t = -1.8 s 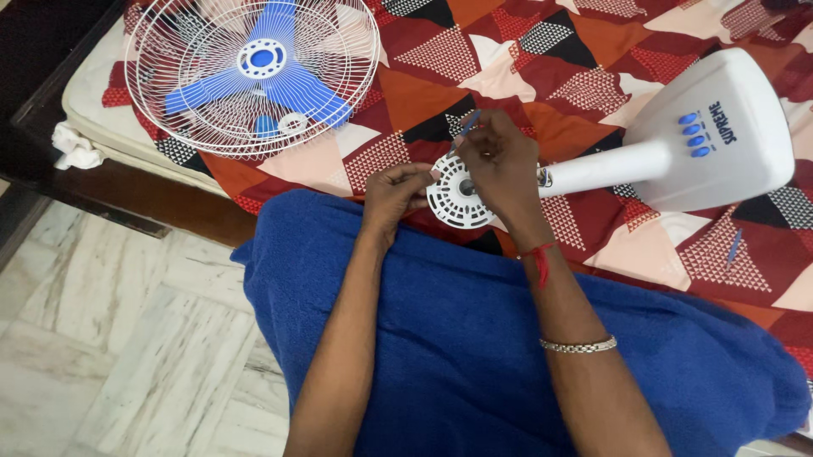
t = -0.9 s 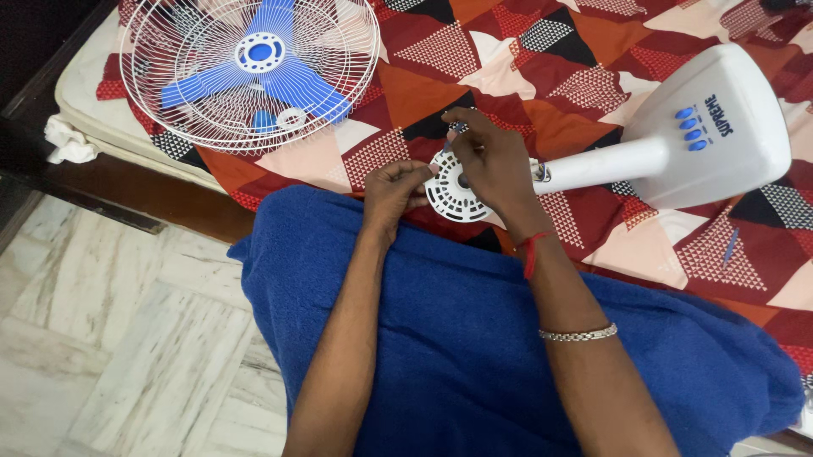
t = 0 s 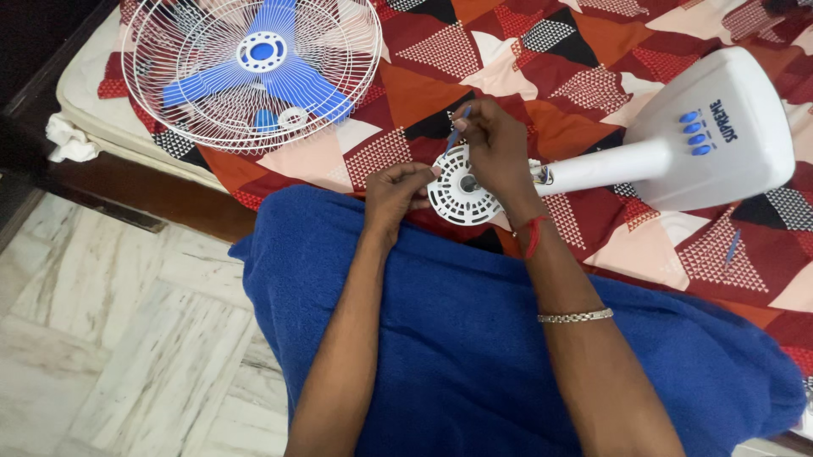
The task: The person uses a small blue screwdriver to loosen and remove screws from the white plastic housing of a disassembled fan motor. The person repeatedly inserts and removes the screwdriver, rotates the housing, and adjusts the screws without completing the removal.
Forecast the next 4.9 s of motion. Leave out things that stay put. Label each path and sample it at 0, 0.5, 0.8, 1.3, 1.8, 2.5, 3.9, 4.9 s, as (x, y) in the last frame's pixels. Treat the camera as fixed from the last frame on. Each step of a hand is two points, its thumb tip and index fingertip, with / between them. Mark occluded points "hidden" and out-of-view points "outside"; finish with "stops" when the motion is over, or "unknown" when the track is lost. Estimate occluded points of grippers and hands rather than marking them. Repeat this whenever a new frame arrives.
left hand: (436, 171)/(433, 172) (443, 177)/(438, 173) (447, 179)/(438, 183) (465, 196)/(447, 177) (461, 198)/(448, 186) (463, 196)/(446, 183) (432, 176)/(436, 162) (427, 175)/(432, 167)
right hand: (456, 117)/(457, 115) (455, 115)/(452, 118) (458, 119)/(456, 122) (459, 125)/(458, 128) (459, 127)/(457, 129) (459, 130)/(458, 133) (459, 121)/(452, 131) (457, 116)/(445, 124)

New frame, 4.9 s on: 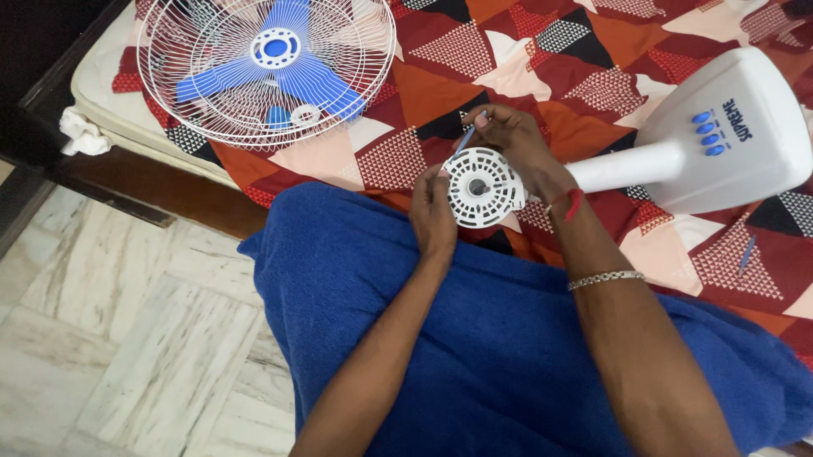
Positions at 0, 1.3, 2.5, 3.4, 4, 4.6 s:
small blue screwdriver: (469, 135) (458, 134) (454, 134) (461, 138) (457, 135) (460, 151)
left hand: (441, 174)/(446, 165) (434, 176)/(443, 161) (434, 174)/(437, 167) (432, 173)/(436, 166) (437, 174)/(434, 168) (459, 184)/(439, 180)
right hand: (475, 115)/(461, 123) (459, 113)/(455, 122) (455, 113)/(455, 121) (465, 114)/(466, 123) (461, 117)/(460, 122) (465, 136)/(461, 133)

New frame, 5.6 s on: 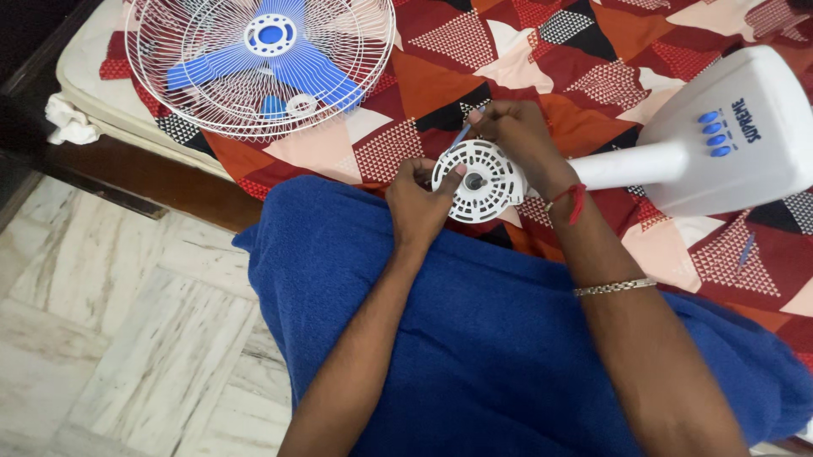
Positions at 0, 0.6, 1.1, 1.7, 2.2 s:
left hand: (461, 167)/(438, 169) (467, 157)/(440, 169) (458, 157)/(445, 151) (444, 162)/(442, 155) (445, 159)/(442, 155)
right hand: (471, 117)/(470, 132) (467, 110)/(466, 130) (470, 105)/(458, 115) (469, 104)/(462, 114) (461, 104)/(457, 114)

